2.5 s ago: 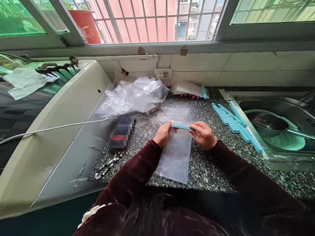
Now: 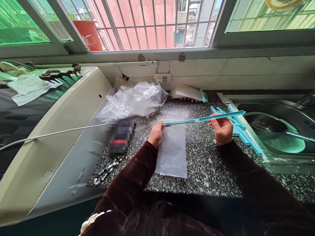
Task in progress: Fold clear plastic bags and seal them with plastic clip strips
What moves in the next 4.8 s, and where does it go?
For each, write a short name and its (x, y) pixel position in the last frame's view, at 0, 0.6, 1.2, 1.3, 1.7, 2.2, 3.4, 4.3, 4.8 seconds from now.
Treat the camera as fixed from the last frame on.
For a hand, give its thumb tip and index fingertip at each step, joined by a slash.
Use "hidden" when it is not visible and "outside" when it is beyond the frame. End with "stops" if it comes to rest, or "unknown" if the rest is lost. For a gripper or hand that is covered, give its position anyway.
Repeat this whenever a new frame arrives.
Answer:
flat folded clear plastic bag: (172, 149) (172, 148) (173, 151) (173, 151) (176, 146) (179, 148) (175, 149) (178, 155) (178, 156)
turquoise plastic clip strip: (198, 120) (198, 120) (201, 127) (201, 127) (207, 122) (201, 126) (193, 128) (181, 128) (179, 129)
left hand: (163, 117)/(167, 123) (163, 118)/(167, 123) (167, 119)/(169, 126) (167, 119)/(169, 126) (174, 126)/(173, 126) (175, 127)/(177, 128) (173, 126)/(169, 128) (178, 129)/(175, 134) (179, 131)/(177, 136)
right hand: (211, 118)/(211, 116) (210, 119)/(209, 117) (196, 129)/(196, 126) (195, 129)/(196, 127) (202, 121)/(203, 120) (196, 127)/(197, 126) (198, 129)/(198, 127) (193, 132)/(191, 130) (191, 133)/(189, 131)

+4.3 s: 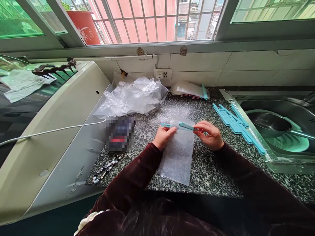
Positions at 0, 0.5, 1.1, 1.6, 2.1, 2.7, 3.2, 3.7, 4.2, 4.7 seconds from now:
flat folded clear plastic bag: (178, 153) (178, 155) (179, 156) (180, 155) (178, 159) (179, 160) (178, 160) (185, 144) (177, 160) (175, 136)
turquoise plastic clip strip: (181, 126) (179, 127) (178, 128) (179, 127) (183, 131) (184, 132) (184, 132) (193, 121) (182, 131) (171, 116)
left hand: (179, 128)/(175, 133) (180, 129)/(177, 134) (180, 130)/(178, 135) (178, 128)/(175, 128) (179, 128)/(175, 130) (181, 131)/(179, 132) (181, 130)/(178, 132) (184, 139)/(177, 145) (185, 135)/(183, 135) (167, 119)/(165, 121)
right hand: (194, 131)/(192, 128) (192, 131)/(189, 129) (191, 131)/(188, 129) (192, 130)/(189, 128) (190, 132)/(191, 122) (188, 137)/(189, 137) (189, 136)/(190, 135) (197, 126)/(199, 127) (188, 137)/(189, 135) (185, 138)/(188, 142)

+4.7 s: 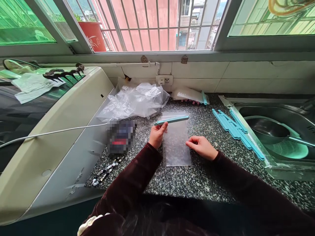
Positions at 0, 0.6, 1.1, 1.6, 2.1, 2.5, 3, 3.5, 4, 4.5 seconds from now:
flat folded clear plastic bag: (176, 140) (174, 136) (175, 149) (176, 152) (185, 128) (192, 101) (190, 92) stops
turquoise plastic clip strip: (172, 120) (165, 116) (177, 126) (179, 128) (194, 112) (206, 92) (204, 96) stops
crinkled clear plastic bag: hidden hidden hidden hidden hidden hidden hidden hidden (145, 98) (138, 104)
left hand: (168, 122)/(167, 125) (161, 117)/(162, 121) (174, 125)/(175, 130) (176, 126)/(176, 131) (183, 120)/(180, 121) (180, 102)/(178, 103) (178, 96)/(173, 92) (177, 104)/(174, 98) (147, 98)/(149, 97) (129, 101)/(130, 104)
right hand: (186, 142)/(189, 147) (185, 149)/(193, 152) (193, 131)/(193, 127) (191, 132)/(191, 130) (203, 119)/(203, 119) (210, 104)/(210, 104) (202, 101)/(203, 101) (200, 101)/(202, 104) (161, 82)/(161, 84) (134, 97)/(134, 95)

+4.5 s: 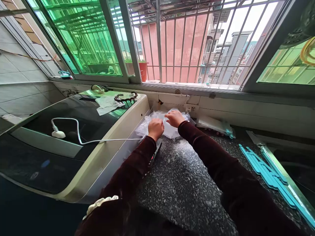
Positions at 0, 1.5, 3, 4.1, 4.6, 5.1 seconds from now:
crinkled clear plastic bag: (168, 127) (209, 188) (212, 174) (211, 180) stops
left hand: (162, 123)/(162, 125) (177, 194)/(185, 183) (193, 169)/(191, 173) (184, 178)/(186, 166) (192, 196)/(196, 189) (201, 206)/(205, 197)
right hand: (167, 120)/(166, 118) (241, 207)/(232, 199) (239, 173)/(234, 175) (241, 210)/(243, 211) (234, 219)/(232, 215) (232, 209)/(230, 202)

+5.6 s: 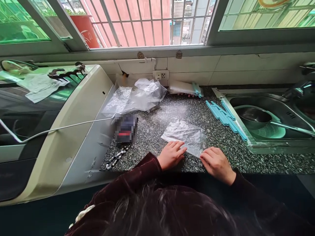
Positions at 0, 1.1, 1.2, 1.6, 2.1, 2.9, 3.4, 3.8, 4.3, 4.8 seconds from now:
crinkled clear plastic bag: (185, 137) (180, 151) (180, 149) (178, 136) (176, 138) (178, 143) (177, 142) (177, 139) (180, 137) (186, 136)
left hand: (183, 155)/(186, 148) (164, 149)/(168, 147) (165, 147)/(167, 148) (165, 140)/(162, 147) (165, 146)/(164, 150) (166, 155)/(166, 155) (168, 154)/(168, 155) (171, 147)/(171, 147) (177, 138)/(178, 139) (178, 136)/(177, 134)
right hand: (200, 156)/(200, 159) (193, 147)/(191, 150) (193, 147)/(191, 149) (190, 136)/(194, 143) (187, 146)/(187, 144) (187, 152)/(189, 154) (179, 154)/(179, 151) (181, 144)/(183, 147) (182, 142)/(183, 136) (190, 131)/(191, 132)

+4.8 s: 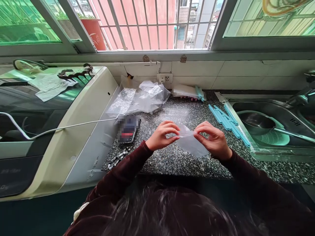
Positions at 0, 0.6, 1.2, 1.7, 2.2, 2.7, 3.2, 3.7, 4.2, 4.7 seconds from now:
crinkled clear plastic bag: (190, 140) (190, 136) (186, 139) (186, 137) (186, 139) (178, 134) (181, 138) stops
left hand: (181, 139)/(180, 137) (181, 130)/(180, 132) (179, 130)/(180, 132) (181, 129)/(179, 132) (184, 132)/(183, 123) (179, 121)/(177, 123) (187, 123)/(186, 122) (181, 128)/(179, 131) (181, 131)/(180, 132) (178, 129)/(182, 131)
right hand: (194, 135)/(194, 137) (202, 130)/(201, 131) (195, 131)/(197, 130) (193, 131)/(195, 128) (190, 128)/(193, 133) (190, 147)/(191, 151) (190, 126)/(191, 129) (191, 122)/(192, 125) stops

